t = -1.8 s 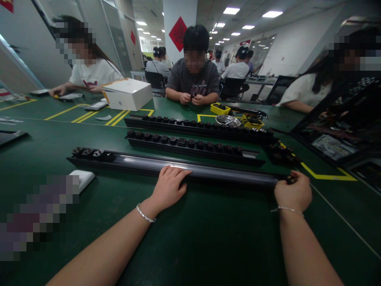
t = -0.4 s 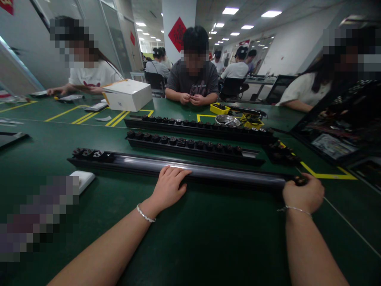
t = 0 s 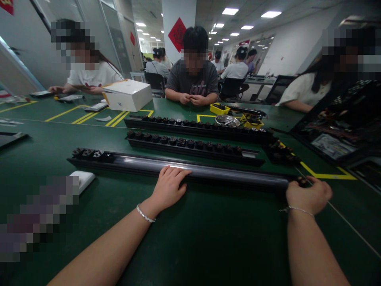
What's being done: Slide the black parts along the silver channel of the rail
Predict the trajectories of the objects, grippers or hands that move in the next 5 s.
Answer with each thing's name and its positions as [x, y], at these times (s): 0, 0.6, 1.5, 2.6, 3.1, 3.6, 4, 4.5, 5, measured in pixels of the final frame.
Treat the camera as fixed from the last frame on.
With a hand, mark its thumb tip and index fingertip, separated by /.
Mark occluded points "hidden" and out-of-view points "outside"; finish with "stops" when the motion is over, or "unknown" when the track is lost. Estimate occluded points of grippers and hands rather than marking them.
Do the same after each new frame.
left hand: [184, 184]/[191, 172] [184, 183]/[191, 173] [184, 183]/[190, 173] [132, 161]/[120, 149] [119, 159]/[106, 149] [119, 159]/[108, 150] [117, 160]/[100, 149] [114, 159]/[102, 149] [113, 158]/[109, 151]

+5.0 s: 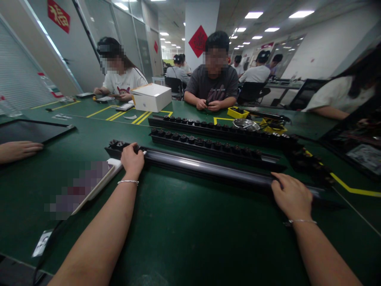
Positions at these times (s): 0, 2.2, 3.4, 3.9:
black plastic socket module: [136, 149] [140, 150] [144, 150] [147, 150]
left hand: [140, 150]/[137, 144] [144, 152]/[138, 146] [148, 152]/[143, 147] [150, 153]/[145, 147]

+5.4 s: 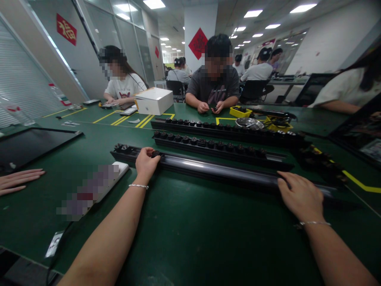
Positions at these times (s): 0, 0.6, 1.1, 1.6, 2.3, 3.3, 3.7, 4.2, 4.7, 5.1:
black plastic socket module: [155, 154] [158, 155] [160, 155] [160, 155] [162, 155] [166, 156] [168, 157] [170, 158] stops
left hand: [158, 156]/[153, 151] [161, 157]/[155, 151] [163, 157]/[158, 152] [164, 158]/[158, 152] [165, 158]/[159, 151] [168, 158]/[163, 153] [171, 159]/[165, 153] [173, 160]/[167, 154] [164, 153]/[164, 160] [165, 154]/[165, 161]

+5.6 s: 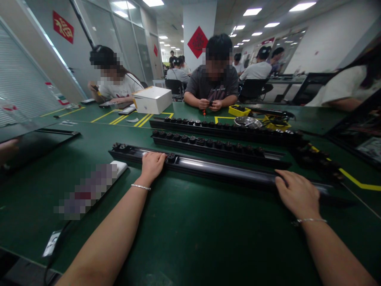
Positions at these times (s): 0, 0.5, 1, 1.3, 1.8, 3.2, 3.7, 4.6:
black plastic socket module: [171, 157] [173, 157] [174, 158] [174, 158] [175, 159] [179, 159] [180, 159] [182, 159]
left hand: [164, 154]/[164, 162] [165, 156]/[167, 159] [166, 156]/[169, 159] [167, 156]/[169, 158] [168, 157]/[170, 157] [171, 158]/[174, 159] [172, 159]/[174, 159] [174, 160]/[177, 160]

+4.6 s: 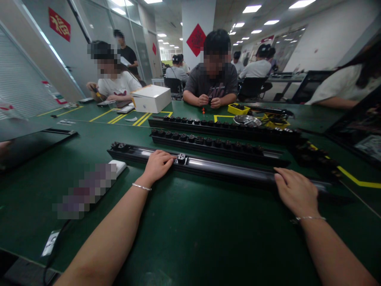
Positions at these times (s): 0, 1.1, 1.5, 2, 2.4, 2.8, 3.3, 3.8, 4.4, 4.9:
black plastic socket module: [182, 158] [184, 159] [186, 159] [187, 160] [187, 160] [190, 160] [191, 160] [193, 161] stops
left hand: [173, 159]/[176, 158] [174, 161]/[178, 159] [176, 163]/[179, 160] [178, 166]/[181, 161] [179, 168]/[182, 161] [179, 168]/[184, 162] [180, 168]/[184, 162] [180, 170]/[186, 162] [182, 172]/[188, 163] [181, 169]/[188, 163]

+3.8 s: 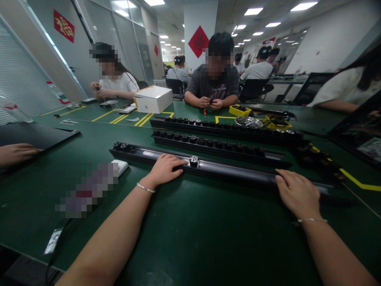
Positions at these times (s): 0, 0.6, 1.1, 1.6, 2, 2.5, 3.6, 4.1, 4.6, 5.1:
black plastic socket module: [194, 161] [196, 161] [197, 161] [198, 162] [199, 162] [201, 162] [206, 164] [207, 164] [208, 165] [212, 166]
left hand: [182, 170]/[188, 163] [184, 172]/[189, 163] [183, 169]/[190, 164] [190, 173]/[191, 167] [190, 173]/[192, 167] [190, 173]/[194, 166] [192, 176]/[199, 166] stops
right hand: [278, 175]/[276, 171] [279, 175]/[276, 171] [279, 175]/[276, 171] [278, 175]/[277, 171] [278, 175]/[276, 171] [279, 175]/[277, 171] [217, 180]/[209, 169] [218, 181]/[210, 170] [219, 182]/[212, 170] [223, 183]/[216, 172]

